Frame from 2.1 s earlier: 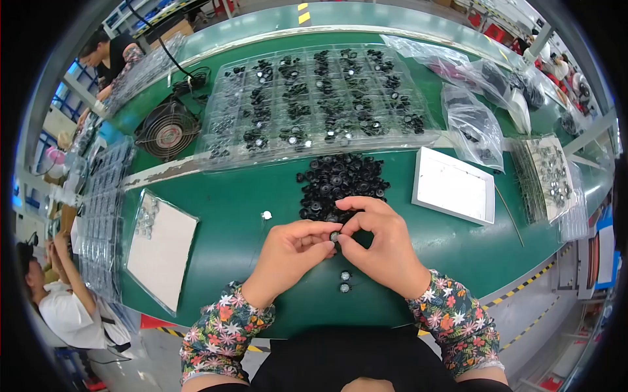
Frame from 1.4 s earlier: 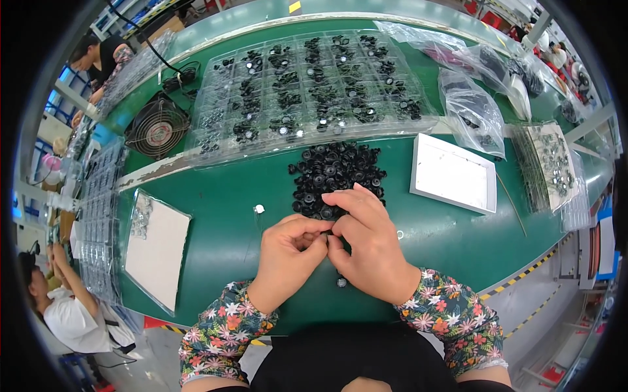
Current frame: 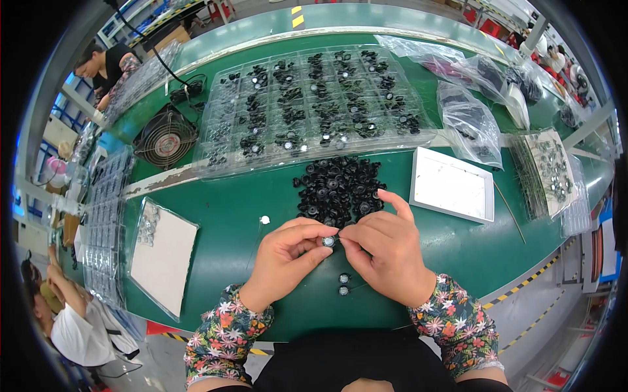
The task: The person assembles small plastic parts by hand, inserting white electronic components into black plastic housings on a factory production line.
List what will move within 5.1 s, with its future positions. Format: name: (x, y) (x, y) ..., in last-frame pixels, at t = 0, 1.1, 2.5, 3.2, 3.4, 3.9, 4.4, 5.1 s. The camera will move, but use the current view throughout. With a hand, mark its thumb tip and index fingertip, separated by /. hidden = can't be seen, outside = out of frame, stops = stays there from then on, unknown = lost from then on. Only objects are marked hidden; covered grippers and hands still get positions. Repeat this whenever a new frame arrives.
black housing with white component and thin wires: (329, 241) (313, 243) (344, 271) stops
left hand: (331, 252)/(341, 229) (315, 255)/(325, 235) (335, 268)/(351, 257) (314, 250)/(329, 246) (290, 229)/(299, 218) (297, 243)/(301, 233) (317, 247)/(317, 239) (297, 239)/(299, 230)
right hand: (353, 241)/(351, 237) (372, 235)/(372, 231) (416, 239)/(418, 237) (443, 182)/(443, 176) (373, 231)/(368, 227) (348, 267)/(351, 263) (337, 249)/(335, 242) (326, 239)/(329, 235)

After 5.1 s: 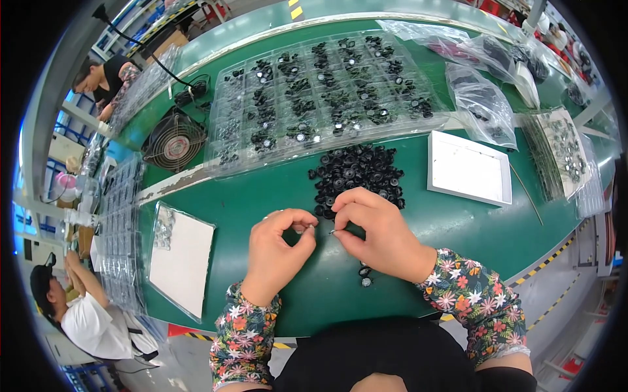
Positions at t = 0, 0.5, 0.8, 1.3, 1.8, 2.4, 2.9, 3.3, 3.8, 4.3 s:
small round white wired component: (333, 232) (334, 244) (333, 239) (336, 238) (340, 234) (336, 229) (337, 232) (337, 226) (347, 233) (356, 237)
left hand: (316, 232)/(318, 223) (332, 243)/(334, 237) (329, 238)/(337, 228) (330, 238)/(338, 228) (334, 236)/(340, 226) (332, 231)/(337, 222) (329, 233)/(339, 221) (326, 227)/(342, 221) (333, 236)/(351, 229) (337, 240)/(347, 225)
right hand: (346, 230)/(349, 226) (347, 245)/(348, 237) (352, 242)/(350, 233) (353, 245)/(351, 235) (353, 239)/(355, 235) (347, 238)/(351, 238) (386, 200)/(386, 196) (461, 156)/(472, 160) (366, 242)/(360, 226) (372, 242)/(370, 231)

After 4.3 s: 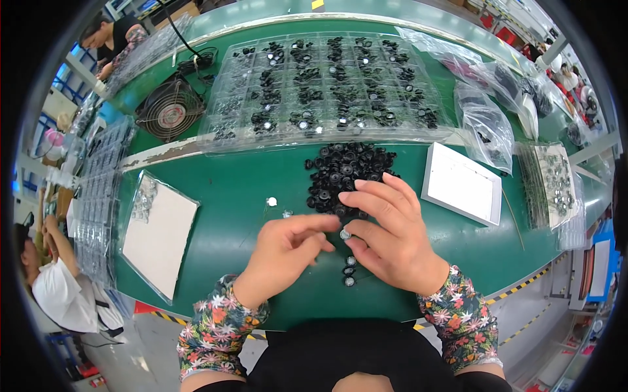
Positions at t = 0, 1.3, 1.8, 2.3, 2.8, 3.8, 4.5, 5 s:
left hand: (324, 234)/(336, 221) (333, 246)/(339, 219) (330, 244)/(343, 217) (330, 244)/(337, 223) (332, 246)/(341, 226) (330, 243)/(339, 228) (336, 251)/(343, 233) (330, 230)/(339, 219)
right hand: (360, 241)/(361, 230) (350, 242)/(356, 229) (351, 242)/(357, 230) (350, 241)/(359, 231) (354, 241)/(360, 229) (351, 243)/(353, 235) (347, 243)/(352, 231) (348, 234)/(356, 226)

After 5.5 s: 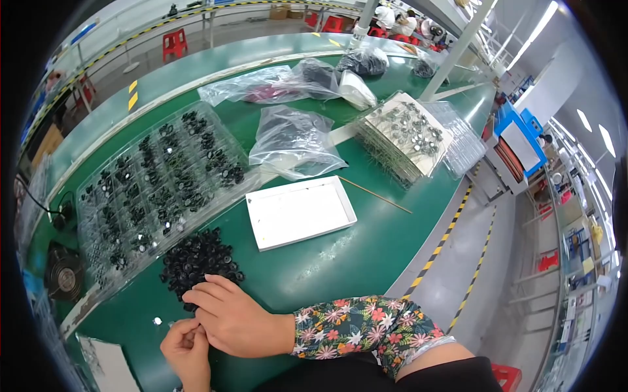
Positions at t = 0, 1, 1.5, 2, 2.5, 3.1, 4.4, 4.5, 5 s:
small round white wired component: hidden hidden (202, 321) (199, 324) (222, 327) (234, 337) stops
black plastic housing: (209, 318) (206, 320) (205, 321) (200, 324) (222, 328) (234, 337) stops
left hand: (203, 326)/(202, 320) (218, 325)/(210, 304) (215, 327)/(205, 306) (213, 331)/(203, 311) (234, 332)/(229, 318) (214, 333)/(211, 323) (181, 317)/(179, 308) (178, 317)/(176, 308) (187, 327)/(179, 312)
right hand: (213, 333)/(207, 319) (219, 318)/(215, 311) (224, 317)/(215, 313) (233, 316)/(220, 313) (275, 279)/(268, 273) (257, 317)/(248, 316) (199, 322)/(199, 316) (202, 322)/(199, 315) (205, 323)/(201, 318)

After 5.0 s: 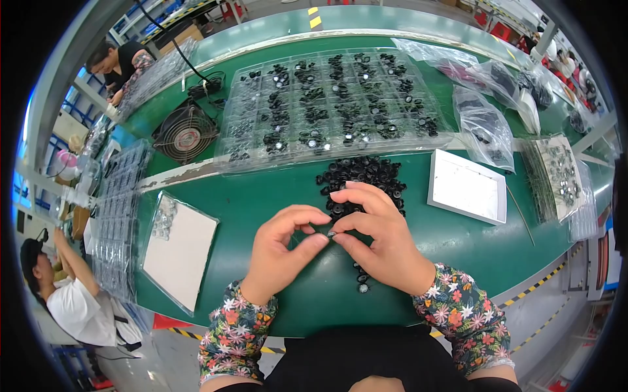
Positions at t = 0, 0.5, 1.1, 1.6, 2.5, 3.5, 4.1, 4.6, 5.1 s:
small round white wired component: (332, 234) (342, 224) (341, 229) (326, 229) (322, 225) (289, 203) (325, 227) (334, 236) (337, 238)
left hand: (324, 233)/(326, 215) (336, 240)/(332, 235) (338, 243)/(343, 228) (330, 238)/(329, 221) (317, 229)/(324, 219) (283, 210)/(289, 199) (319, 227)/(324, 218) (329, 238)/(329, 229) (332, 241)/(333, 232)
right hand: (344, 238)/(346, 231) (352, 230)/(353, 223) (352, 233)/(355, 231) (350, 238)/(348, 231) (337, 247)/(337, 240) (345, 250)/(344, 245) (356, 230)/(354, 219) (350, 241)/(350, 231) (351, 241)/(352, 237)

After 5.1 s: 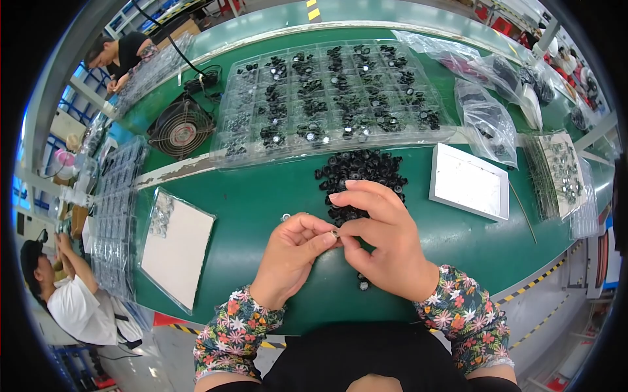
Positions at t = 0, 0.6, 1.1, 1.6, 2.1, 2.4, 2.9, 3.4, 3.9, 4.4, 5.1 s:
small round white wired component: (336, 234) (334, 231) (335, 226) (339, 235) (344, 238) (346, 234) (351, 228) (388, 203) (362, 226) (350, 234) (351, 236)
black plastic housing: hidden hidden hidden hidden hidden hidden hidden (338, 222) (329, 223) (344, 236) (346, 236)
left hand: (331, 238)/(332, 228) (332, 237)/(332, 226) (326, 227)/(337, 220) (339, 238)/(342, 219) (343, 240)/(345, 219) (341, 242)/(345, 220) (335, 236)/(340, 212) (336, 230)/(339, 219) (333, 234)/(339, 213) (334, 237)/(345, 222) (336, 239)/(345, 223)
right hand: (350, 238)/(351, 233) (351, 232)/(356, 231) (469, 171)/(474, 174) (392, 210)/(396, 205) (353, 247)/(357, 232) (355, 242)/(359, 229) (363, 233)/(364, 223) (395, 210)/(399, 198) (371, 235)/(375, 222) (360, 241)/(362, 230) (362, 242)/(363, 231)

